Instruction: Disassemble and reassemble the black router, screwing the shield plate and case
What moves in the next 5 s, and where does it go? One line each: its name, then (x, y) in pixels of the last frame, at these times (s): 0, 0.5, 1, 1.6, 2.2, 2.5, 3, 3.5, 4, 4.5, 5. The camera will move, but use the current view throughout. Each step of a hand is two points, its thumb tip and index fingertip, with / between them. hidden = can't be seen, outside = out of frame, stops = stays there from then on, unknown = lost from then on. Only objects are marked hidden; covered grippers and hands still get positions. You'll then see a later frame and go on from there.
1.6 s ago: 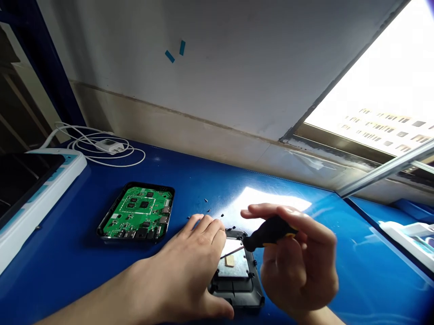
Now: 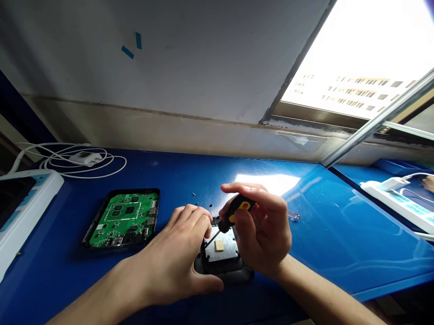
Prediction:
black and yellow screwdriver: (231, 217) (255, 188) (284, 191) (280, 176) (253, 185) (256, 190) stops
metal shield plate with thermal pad: (220, 246) (220, 246) (220, 246) (220, 246) (219, 244) (218, 244) (219, 244) (223, 242) (217, 224) (217, 221) (216, 216)
left hand: (219, 282)/(209, 244) (204, 219)/(200, 211) (208, 224)/(209, 210) (214, 242)/(216, 222) (213, 253)/(214, 230) (210, 253)/(212, 232) (210, 252)/(213, 233) (210, 249)/(218, 226) (206, 226)/(213, 206) (205, 221)/(214, 205) (202, 217)/(208, 197)
right hand: (238, 209)/(241, 191) (252, 176)/(258, 165) (253, 173)/(258, 163) (245, 163)/(245, 156) (231, 181)/(231, 175) (230, 176)/(231, 168) (223, 178)/(222, 171) (237, 201)/(223, 185) (219, 246)/(217, 199) (219, 230)/(217, 202) (217, 229)/(219, 199)

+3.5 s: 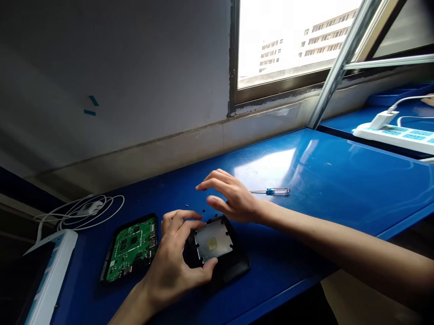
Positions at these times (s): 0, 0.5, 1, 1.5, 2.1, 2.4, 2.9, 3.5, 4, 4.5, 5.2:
metal shield plate with thermal pad: (212, 242) (197, 229) (198, 226) (199, 221) (206, 236) (204, 240) (197, 233) (197, 229) (194, 219) (197, 222) (194, 231)
left hand: (206, 252)/(205, 230) (192, 233)/(188, 215) (192, 229)/(192, 213) (192, 226)/(189, 208) (210, 239)/(202, 211) (213, 239)/(204, 216) (209, 235)/(195, 212) (211, 242)/(195, 211) (196, 230)/(183, 208) (195, 230)/(187, 210) (210, 240)/(194, 215)
right hand: (206, 203)/(198, 192) (208, 247)/(195, 207) (207, 233)/(196, 209) (205, 232)/(198, 205) (204, 245)/(195, 220) (206, 244)/(192, 221) (204, 268)/(191, 205) (202, 239)/(196, 211) (206, 234)/(198, 200) (205, 242)/(198, 206) (204, 265)/(190, 208)

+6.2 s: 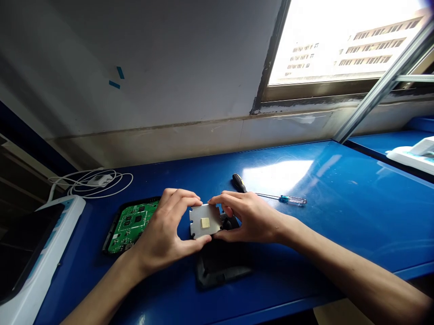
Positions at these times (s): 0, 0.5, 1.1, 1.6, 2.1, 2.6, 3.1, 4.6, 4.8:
black and yellow screwdriver: (240, 185) (240, 185) (240, 185) (240, 185) (240, 185) (240, 182) (243, 177) (236, 177) (234, 178)
metal shield plate with thermal pad: (205, 221) (206, 222) (219, 241) stops
left hand: (204, 231)/(203, 207) (207, 232)/(205, 211) (218, 252)/(217, 231) (219, 253)/(216, 232) (217, 250)/(216, 231) (218, 255)/(218, 235) (216, 252)/(217, 233) (214, 253)/(223, 229) (213, 252)/(223, 229)
right hand: (218, 234)/(210, 206) (220, 219)/(214, 192) (225, 185)/(224, 179) (231, 178)/(230, 175) (232, 177)/(232, 173) (234, 185)/(236, 175) (240, 171)/(239, 154) (239, 180)/(247, 159) (238, 181)/(244, 159)

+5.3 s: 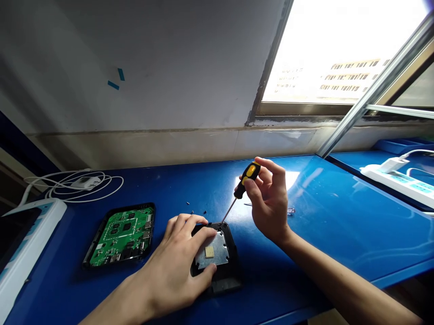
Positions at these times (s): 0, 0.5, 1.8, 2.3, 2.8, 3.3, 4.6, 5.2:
black and yellow screwdriver: (243, 185) (236, 191) stops
small black screw: (222, 224) (221, 235) stops
right hand: (246, 181)/(253, 164) (239, 183)/(244, 167) stops

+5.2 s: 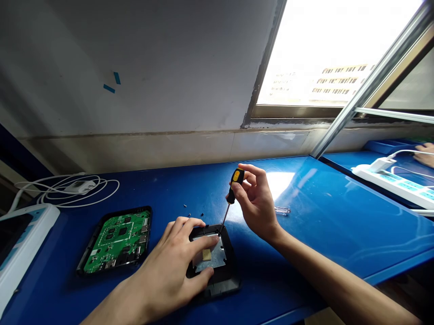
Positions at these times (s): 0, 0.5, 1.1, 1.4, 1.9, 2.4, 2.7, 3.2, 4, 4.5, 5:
black and yellow screwdriver: (233, 191) (233, 191) (234, 191) (234, 193) (232, 197) (232, 198) (230, 199) (235, 201) (234, 203) (236, 202) (232, 200)
right hand: (233, 183)/(239, 169) (234, 183)/(239, 170) (234, 182)/(240, 169) (234, 187)/(241, 170) (232, 197)/(240, 176) (232, 198)/(240, 176) (231, 201)/(237, 179) (233, 198)/(240, 178) (247, 202)/(237, 181) (254, 189)/(240, 177) (243, 194)/(235, 176)

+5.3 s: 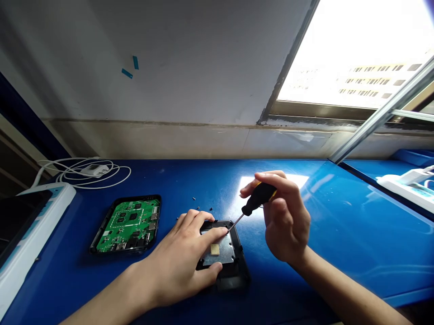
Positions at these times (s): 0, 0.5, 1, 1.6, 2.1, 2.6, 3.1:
black and yellow screwdriver: (254, 201) (249, 202) (249, 202) (252, 202) (257, 208) (254, 214) (253, 212)
right hand: (267, 198)/(257, 176) (266, 197)/(256, 175) (262, 198)/(256, 176) (246, 198)/(255, 172) (247, 203)/(252, 179) (251, 211)/(251, 188) (257, 206)/(253, 186)

